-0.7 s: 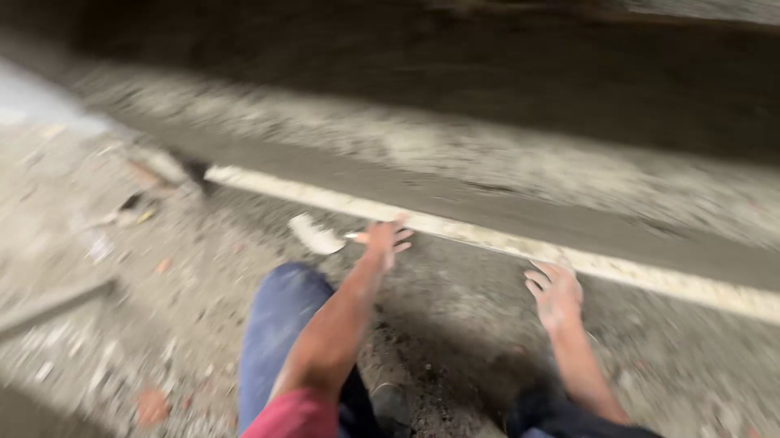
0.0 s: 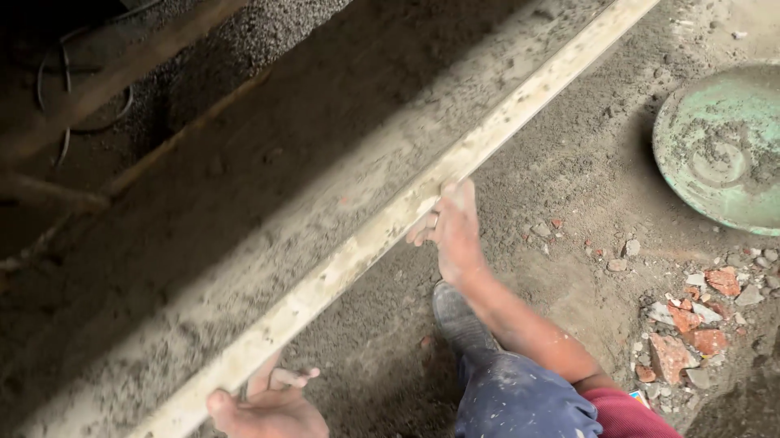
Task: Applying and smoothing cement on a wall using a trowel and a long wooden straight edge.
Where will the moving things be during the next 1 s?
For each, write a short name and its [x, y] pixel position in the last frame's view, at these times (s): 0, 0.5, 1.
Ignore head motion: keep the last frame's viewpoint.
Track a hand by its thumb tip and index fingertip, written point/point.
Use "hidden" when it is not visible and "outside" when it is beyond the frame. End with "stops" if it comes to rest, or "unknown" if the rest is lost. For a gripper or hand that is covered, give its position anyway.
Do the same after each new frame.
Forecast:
long wooden straight edge: [360, 249] [380, 252] [401, 197]
left hand: [213, 388]/[234, 349] [295, 331]/[300, 329] [286, 325]/[295, 299]
right hand: [445, 187]/[444, 184] [443, 196]/[438, 204] [489, 135]/[488, 126]

